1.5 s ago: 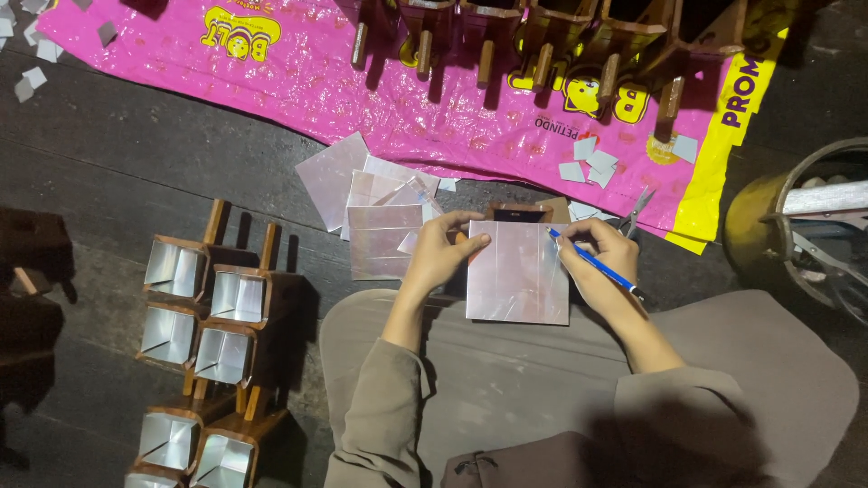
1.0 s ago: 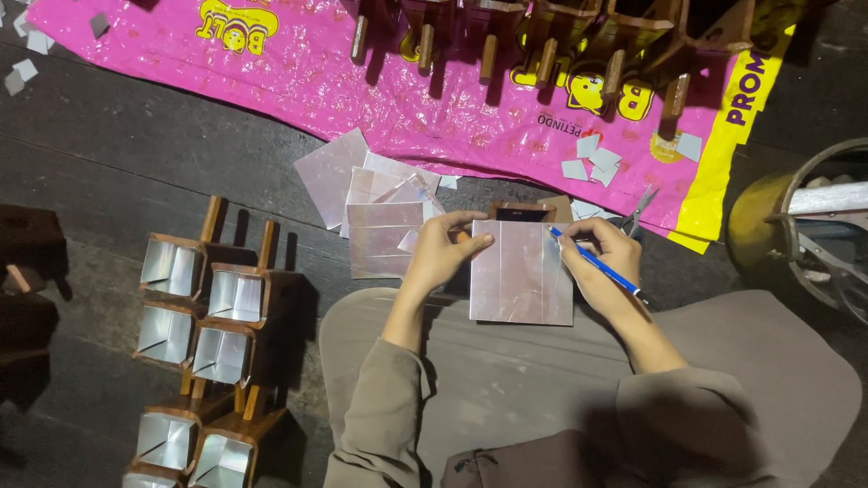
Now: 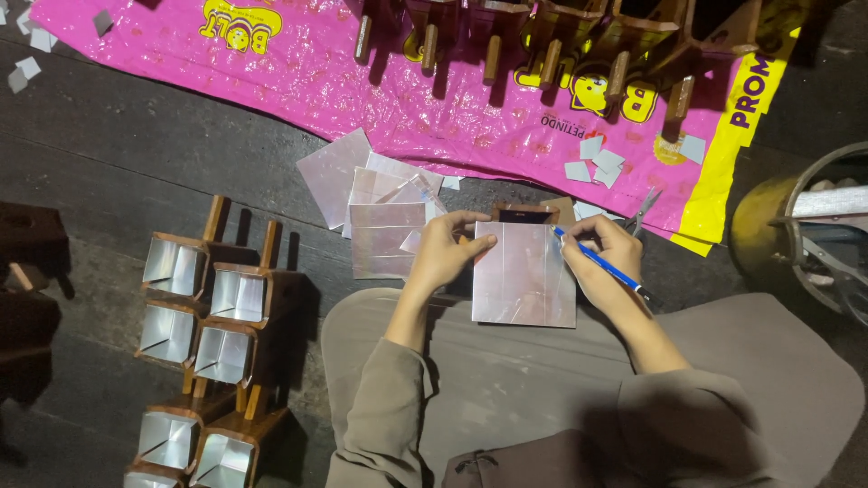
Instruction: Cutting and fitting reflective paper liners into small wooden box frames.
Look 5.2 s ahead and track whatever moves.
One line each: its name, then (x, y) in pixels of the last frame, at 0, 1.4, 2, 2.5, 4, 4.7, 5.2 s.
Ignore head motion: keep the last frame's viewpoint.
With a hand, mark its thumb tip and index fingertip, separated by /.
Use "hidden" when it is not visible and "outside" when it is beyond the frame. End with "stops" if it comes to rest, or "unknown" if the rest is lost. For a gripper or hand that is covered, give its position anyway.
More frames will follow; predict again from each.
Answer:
square reflective liner sheet: (523, 274) (515, 274) (515, 272) (519, 274) (419, 287) (453, 269) (470, 252)
blue pen: (599, 262) (553, 256) (556, 252) (620, 255) (605, 244) stops
black-handled scissors: (637, 218) (637, 218) (637, 218) (637, 218) (653, 204) (558, 341) (551, 324)
left hand: (492, 244)/(489, 222) (489, 242)/(483, 218) (489, 241)/(484, 217) (491, 243)/(472, 215) (445, 325)/(422, 290) (485, 310)/(493, 312) (500, 290)/(507, 297)
right hand: (570, 240)/(571, 237) (525, 241)/(519, 231) (529, 237)/(522, 232) (588, 217)/(582, 209) (632, 213)/(657, 195) (558, 367)/(546, 323) (548, 344)/(537, 307)

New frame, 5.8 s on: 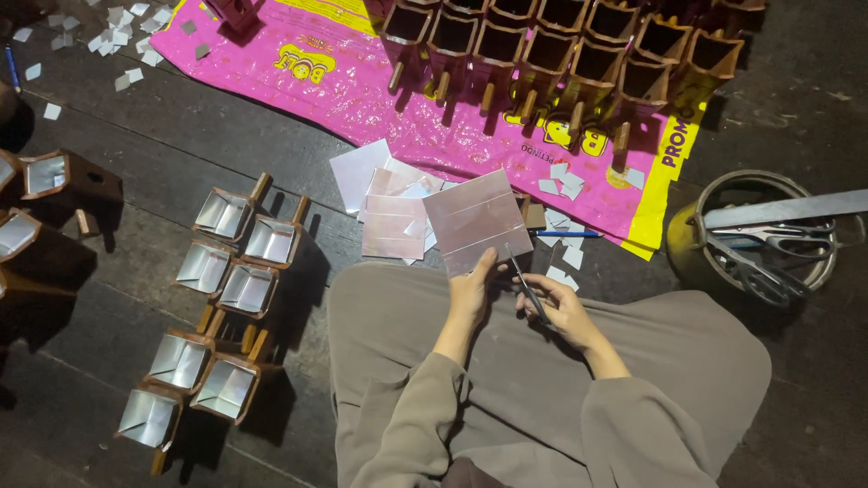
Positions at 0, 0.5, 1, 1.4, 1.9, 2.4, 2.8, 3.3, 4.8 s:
square reflective liner sheet: (477, 222) (479, 224) (485, 217) (486, 218) (502, 223) (504, 225) (504, 223) (511, 224) (507, 213)
left hand: (495, 252)/(490, 253) (496, 248)/(492, 250) (502, 239)/(499, 247) (503, 244)/(500, 250) (526, 251)/(519, 265) (523, 250)/(518, 261) (522, 254)/(517, 264) (530, 252)/(524, 264) (498, 249)/(501, 251)

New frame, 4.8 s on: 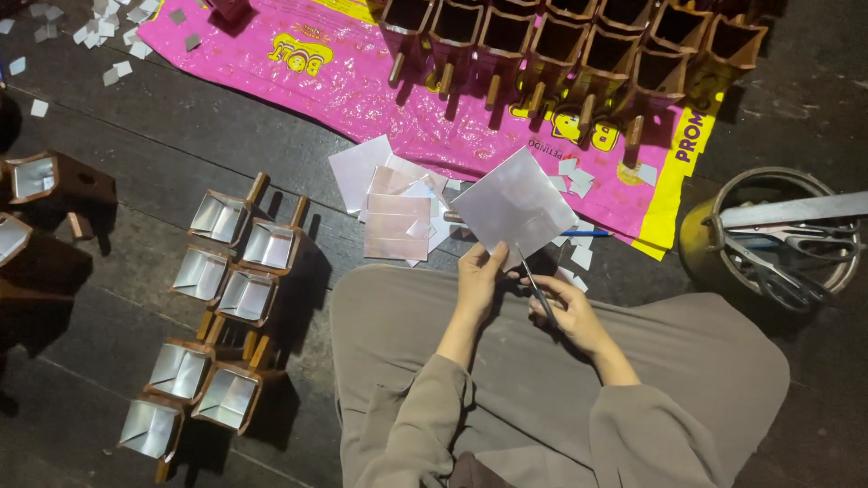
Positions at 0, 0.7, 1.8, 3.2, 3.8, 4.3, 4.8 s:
square reflective liner sheet: (514, 206) (517, 209) (536, 213) (548, 221) (648, 202) (536, 214) (492, 205)
black-handled scissors: (537, 291) (538, 296) (543, 296) (554, 290) (606, 257) (537, 287) (548, 274)
left hand: (504, 243)/(507, 245) (508, 245)/(509, 246) (524, 253)/(522, 255) (523, 265)/(516, 272) (543, 278)/(543, 268) (515, 244)/(519, 252) (473, 235)/(477, 236)
right hand: (530, 305)/(527, 281) (531, 306)/(525, 284) (530, 306)/(529, 278) (552, 296)/(545, 281) (613, 254)/(597, 236) (532, 297)/(530, 268) (543, 283)/(537, 263)

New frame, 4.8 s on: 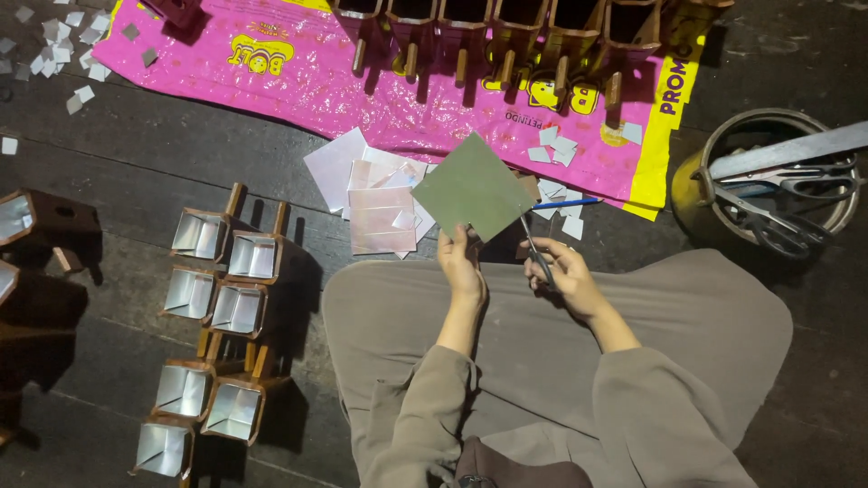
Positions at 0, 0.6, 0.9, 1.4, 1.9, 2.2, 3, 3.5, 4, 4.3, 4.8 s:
square reflective liner sheet: (472, 190) (455, 204) (458, 203) (468, 195) (470, 190) (471, 191) (479, 196) (468, 188) (486, 179) (497, 174) (507, 174)
black-handled scissors: (537, 255) (521, 266) (537, 260) (528, 268) stops
left hand: (457, 223)/(461, 223) (473, 215)/(471, 219) (480, 212)/(476, 226) (487, 213)/(489, 231) (492, 215)/(491, 233) (495, 214)/(495, 229) (499, 221)/(498, 226) (488, 220)/(469, 225) (478, 224)/(475, 219) (483, 222)/(482, 221) (489, 221)/(489, 220)
right hand: (533, 265)/(526, 244) (518, 282)/(515, 253) (535, 268)/(518, 251) (527, 279)/(511, 259) (528, 281)/(517, 258) (526, 283)/(517, 257) (523, 281)/(518, 249) (524, 279)/(511, 252) stops

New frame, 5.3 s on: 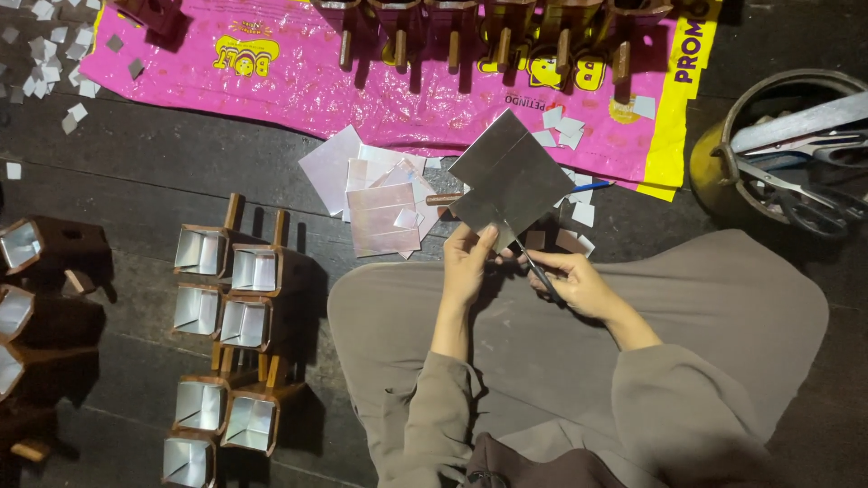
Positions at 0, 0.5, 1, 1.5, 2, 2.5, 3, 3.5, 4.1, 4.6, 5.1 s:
square reflective liner sheet: (509, 178) (520, 182) (456, 191) (531, 200) (523, 204) (524, 215) (506, 200) (481, 186) (468, 193) stops
black-handled scissors: (536, 268) (539, 269) (532, 269) (572, 256) (548, 264) (555, 268) (595, 241) (561, 244) (534, 263) stops
left hand: (495, 228)/(495, 226) (506, 235)/(505, 233) (474, 224)/(471, 224) (532, 247)/(533, 246) (522, 245)/(524, 245) (532, 260)/(523, 268) (500, 234)/(484, 224) (467, 219)/(450, 216) (474, 221)/(471, 218) (483, 223)/(476, 220) (483, 224)/(476, 223)
right hand: (532, 282)/(524, 252) (532, 281)/(527, 248) (526, 292)/(522, 261) (549, 256)/(564, 241) (553, 256)/(544, 251) (564, 262)/(547, 262) (582, 241)/(601, 220) (552, 248)/(548, 230) (533, 280)/(529, 252) stops

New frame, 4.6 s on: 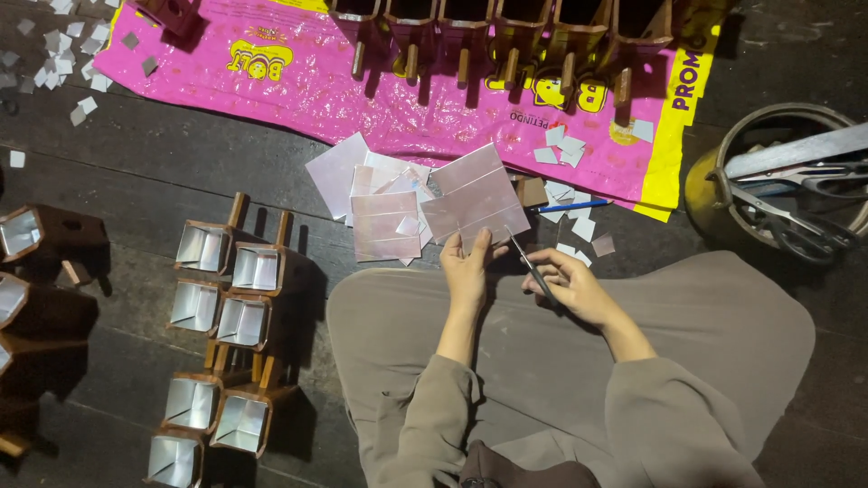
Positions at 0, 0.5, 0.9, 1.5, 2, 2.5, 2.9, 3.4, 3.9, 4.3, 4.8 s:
square reflective liner sheet: (475, 198) (474, 198) (473, 198) (474, 197) (492, 202) (490, 203) (463, 201) (476, 206) (494, 189) (503, 191) (503, 191)
left hand: (485, 228)/(478, 225) (485, 230)/(478, 228) (486, 230)/(480, 228) (487, 227)/(481, 224) (508, 234)/(499, 231) (507, 234)/(500, 230) (478, 229)/(470, 232) (475, 229)/(464, 231) (484, 233)/(480, 220) stops

